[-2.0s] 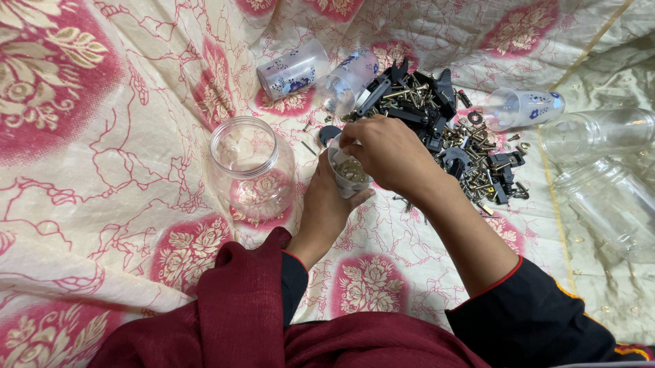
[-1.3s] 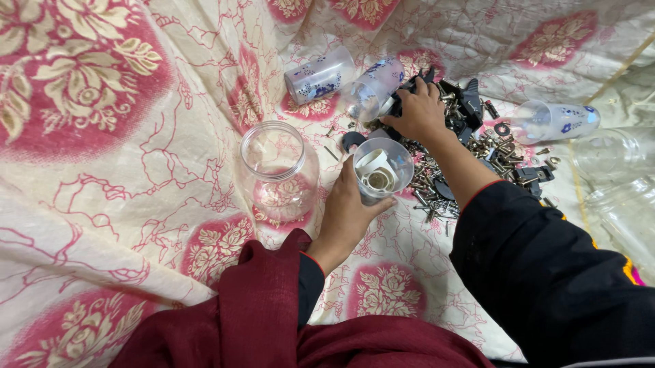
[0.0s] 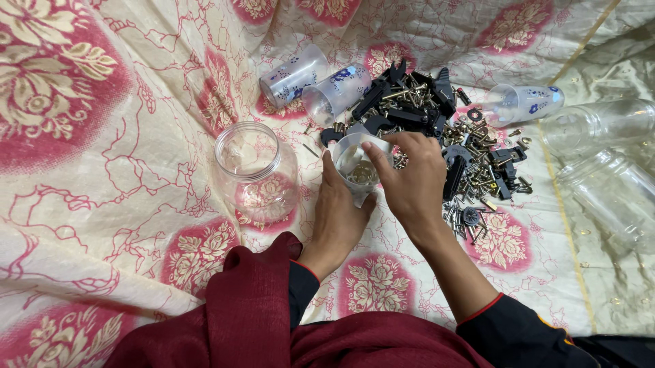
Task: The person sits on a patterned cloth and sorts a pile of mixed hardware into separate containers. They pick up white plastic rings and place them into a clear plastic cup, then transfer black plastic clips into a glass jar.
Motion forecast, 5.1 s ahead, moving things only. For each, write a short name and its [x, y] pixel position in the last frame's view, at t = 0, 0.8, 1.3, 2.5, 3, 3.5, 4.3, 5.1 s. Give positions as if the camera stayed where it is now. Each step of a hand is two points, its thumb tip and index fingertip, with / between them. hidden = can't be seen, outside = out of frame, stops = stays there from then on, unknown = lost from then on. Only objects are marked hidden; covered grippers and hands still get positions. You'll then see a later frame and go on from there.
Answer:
bunch of small white plastic bits: hidden hidden hidden [480, 183] [477, 191] [473, 199] [483, 177] [449, 160]
black hook-shaped plastic clip: [456, 158] [456, 158] [469, 156] [518, 168] stops
left hand: [375, 194]/[324, 148] [374, 192]/[332, 149] [376, 198]/[340, 156] stops
right hand: [367, 145]/[383, 140] [362, 137]/[371, 129] [463, 171]/[471, 155] [498, 173]/[483, 174] [453, 203]/[462, 203] [473, 183]/[461, 186] [493, 168]/[485, 166] [467, 157]/[477, 156]

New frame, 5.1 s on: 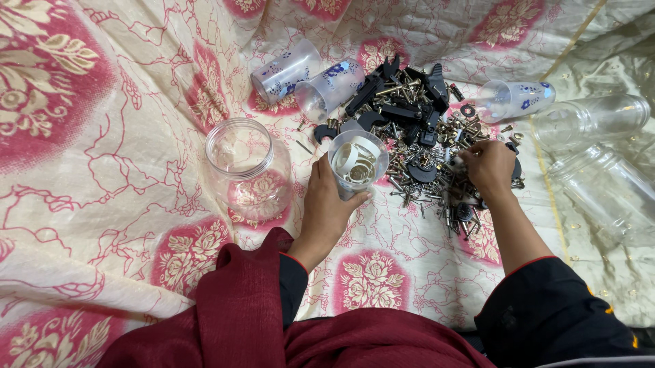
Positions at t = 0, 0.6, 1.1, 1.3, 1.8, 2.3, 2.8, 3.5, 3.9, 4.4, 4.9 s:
bunch of small white plastic bits: [443, 156] [408, 138] hidden hidden hidden hidden hidden hidden hidden hidden hidden
small white plastic plugs: hidden hidden hidden hidden hidden [483, 138] [472, 139] [458, 141] [457, 137] [382, 158] hidden
right hand: [459, 153]/[469, 152] [432, 112]/[409, 116] [412, 102]/[377, 126] [434, 105]/[407, 125] [445, 149]/[458, 150] [493, 132]/[489, 130] [458, 139]/[462, 132] [447, 148]/[461, 140] [455, 138]/[467, 141] [389, 165]/[397, 163] [393, 167]/[381, 151]

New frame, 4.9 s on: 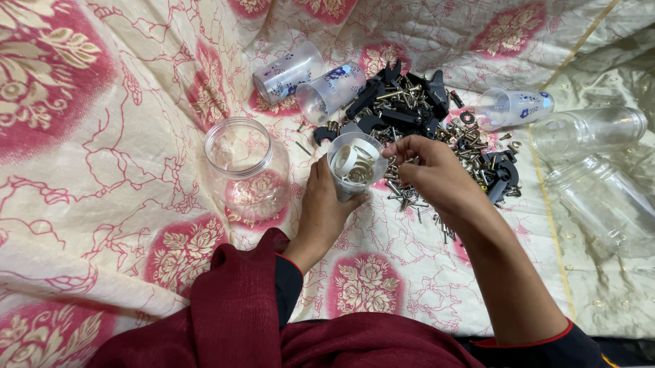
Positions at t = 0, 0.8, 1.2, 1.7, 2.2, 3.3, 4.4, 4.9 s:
clear plastic cup holding white rings: [356, 165] [354, 166] [353, 167] [354, 166] [357, 167] [358, 167] [357, 167] [336, 161]
left hand: [369, 197]/[331, 154] [369, 197]/[331, 153] [370, 198]/[329, 150] [367, 199]/[329, 150] [368, 198]/[330, 156] [370, 199]/[331, 154] [368, 198]/[329, 152] [351, 192]/[312, 153]
right hand: [393, 172]/[382, 156] [371, 178]/[367, 160] [370, 174]/[371, 153] [365, 173]/[370, 154] [465, 162]/[462, 152] [428, 141]/[433, 143] [393, 151]/[397, 148] [411, 119]/[430, 84]

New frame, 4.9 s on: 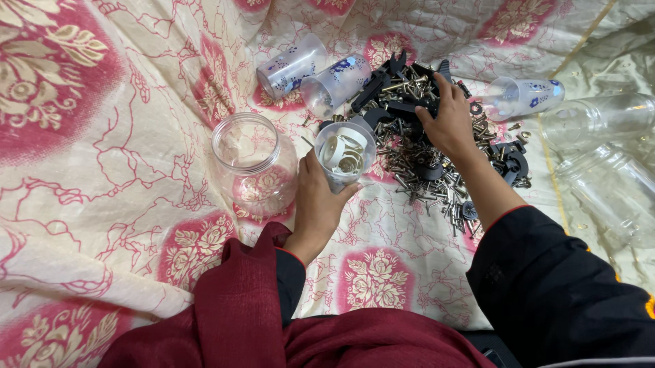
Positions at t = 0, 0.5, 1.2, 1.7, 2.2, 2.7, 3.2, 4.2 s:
left hand: [359, 187]/[319, 148] [362, 186]/[322, 146] [367, 185]/[327, 144] [369, 185]/[330, 145] [373, 184]/[333, 149] [366, 189]/[329, 158] stops
right hand: [419, 111]/[440, 75] [383, 158]/[387, 130] [472, 112]/[474, 108] [459, 115]/[470, 113] [461, 87]/[465, 74] [409, 78]/[418, 74] [374, 107]/[379, 98] [382, 105]/[384, 95]

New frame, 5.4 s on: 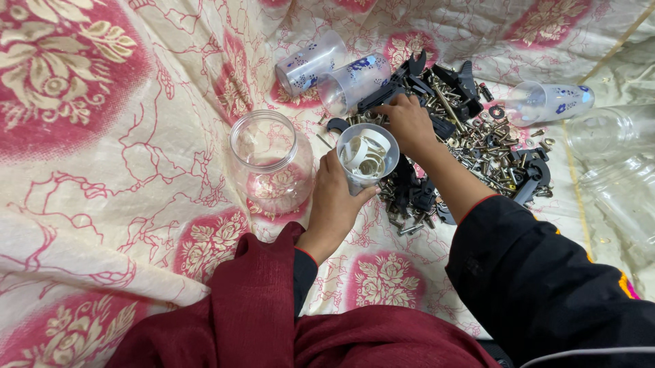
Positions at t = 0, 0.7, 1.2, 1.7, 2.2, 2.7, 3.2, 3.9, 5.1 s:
perforated white plastic ring: hidden [432, 94] [373, 152] hidden hidden hidden hidden hidden hidden
right hand: [377, 131]/[374, 113] [453, 90]/[441, 96] [383, 138]/[379, 132] [397, 143]/[398, 130] [436, 120]/[454, 95] [403, 153]/[410, 125] [478, 161]/[475, 153] [405, 200]/[406, 177] [481, 158]/[506, 141]

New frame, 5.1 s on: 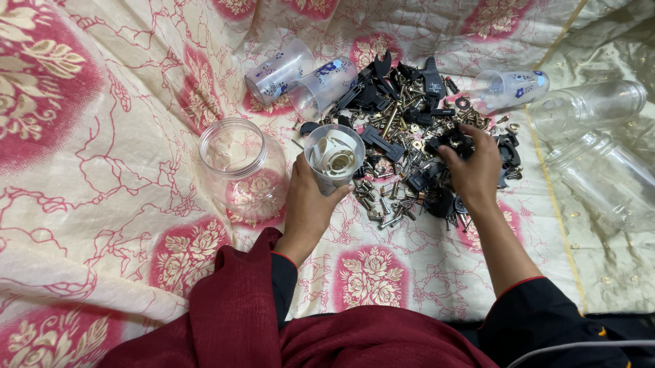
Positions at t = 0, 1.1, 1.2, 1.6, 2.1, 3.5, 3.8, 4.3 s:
clear plastic cup holding white rings: [334, 158] [582, 138] [600, 157] [591, 191] stops
round clear jar: [244, 171] [244, 171] [244, 171] [244, 171] [244, 171] [244, 171] [244, 171] [250, 145]
left hand: [352, 187]/[312, 152] [358, 197]/[329, 155] [358, 197]/[330, 157] [356, 198]/[331, 161] [351, 195]/[328, 163] [294, 188]/[287, 193] [284, 174]/[206, 196] [288, 154]/[211, 131]
right hand: [446, 145]/[467, 126] [545, 145]/[613, 123] [562, 162]/[634, 149] [562, 189]/[624, 194] [479, 158]/[527, 136] [419, 155]/[448, 131] [419, 154]/[449, 132] [428, 151]/[448, 138]

